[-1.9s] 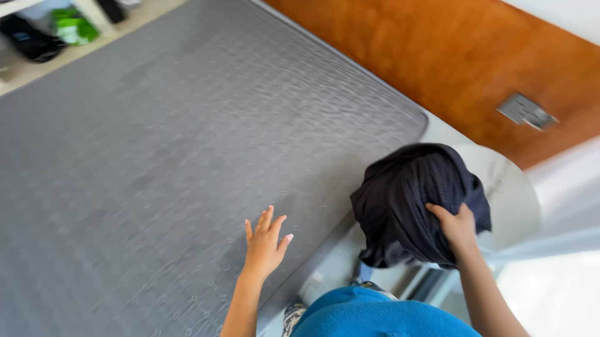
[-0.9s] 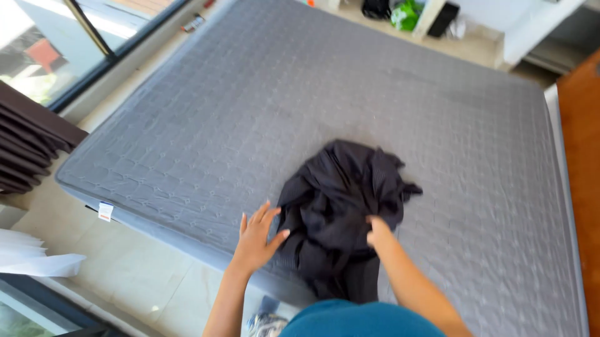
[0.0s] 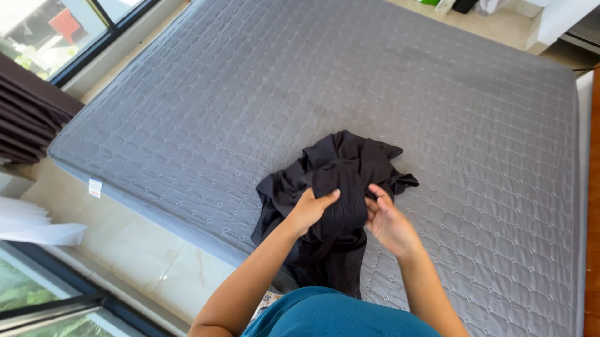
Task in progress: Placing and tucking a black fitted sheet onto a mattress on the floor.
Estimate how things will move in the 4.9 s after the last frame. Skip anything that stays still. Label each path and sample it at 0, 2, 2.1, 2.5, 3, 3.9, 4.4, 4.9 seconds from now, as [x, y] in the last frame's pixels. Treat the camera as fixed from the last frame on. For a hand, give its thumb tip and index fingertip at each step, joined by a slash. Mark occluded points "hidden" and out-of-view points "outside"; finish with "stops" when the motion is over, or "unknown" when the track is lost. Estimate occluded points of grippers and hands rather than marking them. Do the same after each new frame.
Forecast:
black fitted sheet: [333, 201] [416, 285] [429, 302] [430, 250] [350, 188] [266, 141] [161, 31] [232, 119]
left hand: [337, 193]/[342, 189] [371, 265]/[395, 223] [377, 264]/[399, 243] [349, 137]/[352, 132] [241, 78]/[228, 49] [200, 98]/[212, 96] outside [235, 161]/[238, 170]

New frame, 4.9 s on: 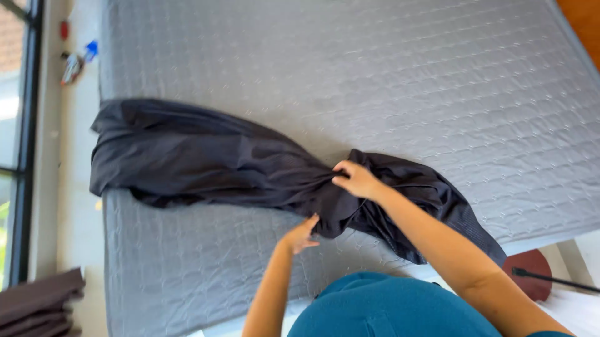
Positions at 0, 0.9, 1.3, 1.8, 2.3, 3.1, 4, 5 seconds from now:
black fitted sheet: [281, 178] [315, 182] [312, 189] [310, 187] [373, 183] [433, 233] [479, 217] [598, 167]
left hand: [316, 212]/[312, 215] [267, 180]/[279, 165] [304, 193]/[307, 185] [364, 199]/[366, 190] [421, 212]/[418, 206] [555, 243]/[540, 227] outside/[579, 163] outside
right hand: [335, 177]/[336, 168] [400, 234]/[403, 225] [443, 241]/[456, 229] [451, 241]/[458, 234] [599, 147]/[588, 148] outside outside outside

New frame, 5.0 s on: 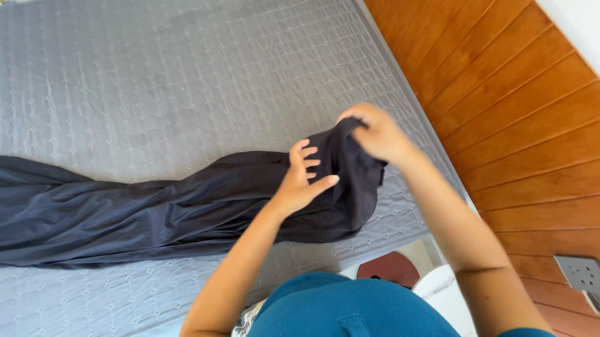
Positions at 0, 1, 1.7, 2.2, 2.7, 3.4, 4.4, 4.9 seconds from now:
black fitted sheet: [206, 211] [180, 205] [127, 220] [155, 217] [127, 226] [195, 182] [189, 220] [168, 232]
left hand: [332, 179]/[305, 142] [245, 192]/[250, 171] [282, 176]/[300, 179] [248, 175]/[255, 168] [296, 223]/[306, 216] [194, 171]/[186, 161] [126, 207]/[125, 201] [132, 319]/[128, 325]
right hand: [353, 129]/[342, 123] [416, 17]/[404, 15] [305, 185]/[297, 174] [384, 210]/[379, 191] [259, 164]/[242, 181] [348, 85]/[348, 87] unknown

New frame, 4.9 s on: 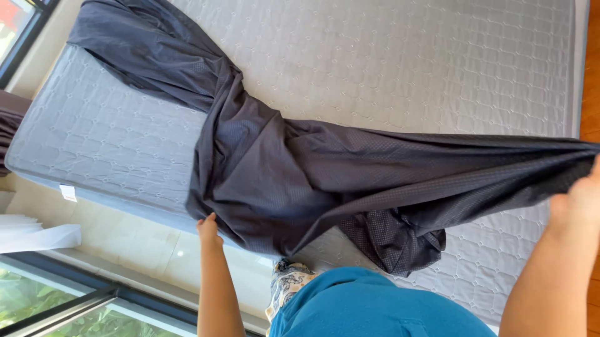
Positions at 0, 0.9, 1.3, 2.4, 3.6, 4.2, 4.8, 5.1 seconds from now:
black fitted sheet: [272, 159] [305, 169] [316, 168] [270, 162] [372, 186] [465, 172] [394, 153] [339, 147]
left hand: [212, 208]/[204, 209] [423, 208]/[443, 186] [434, 218]/[435, 198] [448, 219]/[450, 211] [387, 77]/[387, 85] [538, 120]/[549, 112] [513, 207]/[511, 194] [379, 163]/[384, 157]

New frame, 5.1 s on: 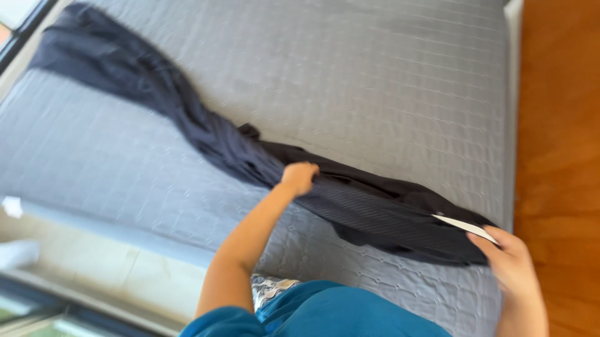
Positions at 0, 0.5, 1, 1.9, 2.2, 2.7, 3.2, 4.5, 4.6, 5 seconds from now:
black fitted sheet: [262, 164] [233, 167] [174, 159] [165, 121] [156, 132] [218, 101] [168, 107] [299, 153] [299, 149] [310, 133]
left hand: [309, 180]/[314, 174] [283, 179]/[284, 175] [245, 174]/[235, 157] [177, 147]/[175, 140] [98, 152]/[116, 139] [142, 169]/[137, 174] [265, 201]/[274, 178] [334, 191]/[338, 184] [359, 180]/[365, 171] [441, 233]/[449, 222]
right hand: [471, 238]/[467, 233] [358, 197]/[366, 173] [320, 169]/[317, 163] [299, 181]/[297, 172] [356, 103]/[367, 106] [425, 10]/[436, 7] [263, 203]/[266, 171] [504, 237]/[510, 223] [518, 231]/[526, 218] [420, 226]/[423, 202]

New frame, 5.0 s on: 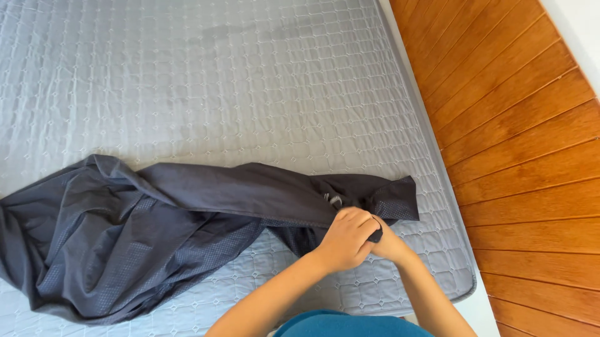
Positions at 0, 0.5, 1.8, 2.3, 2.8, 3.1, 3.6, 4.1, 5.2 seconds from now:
black fitted sheet: [183, 220] [265, 190] [266, 107] [266, 107] [242, 149] [245, 138] [221, 182] [201, 217] [155, 244]
left hand: [369, 239]/[371, 226] [269, 193]/[270, 181] [282, 127]/[269, 103] [255, 209]/[251, 198] [272, 219]/[267, 204] [267, 225]/[264, 212] [279, 240]/[285, 246] [314, 260]/[317, 247] [273, 247]/[273, 248]
right hand: [354, 234]/[347, 210] [536, 146]/[538, 146] [348, 143]/[355, 118] [377, 226]/[376, 223] [338, 233]/[340, 240] [346, 198]/[340, 197] [371, 235]/[359, 231] [402, 266]/[375, 249] [382, 274]/[371, 261]

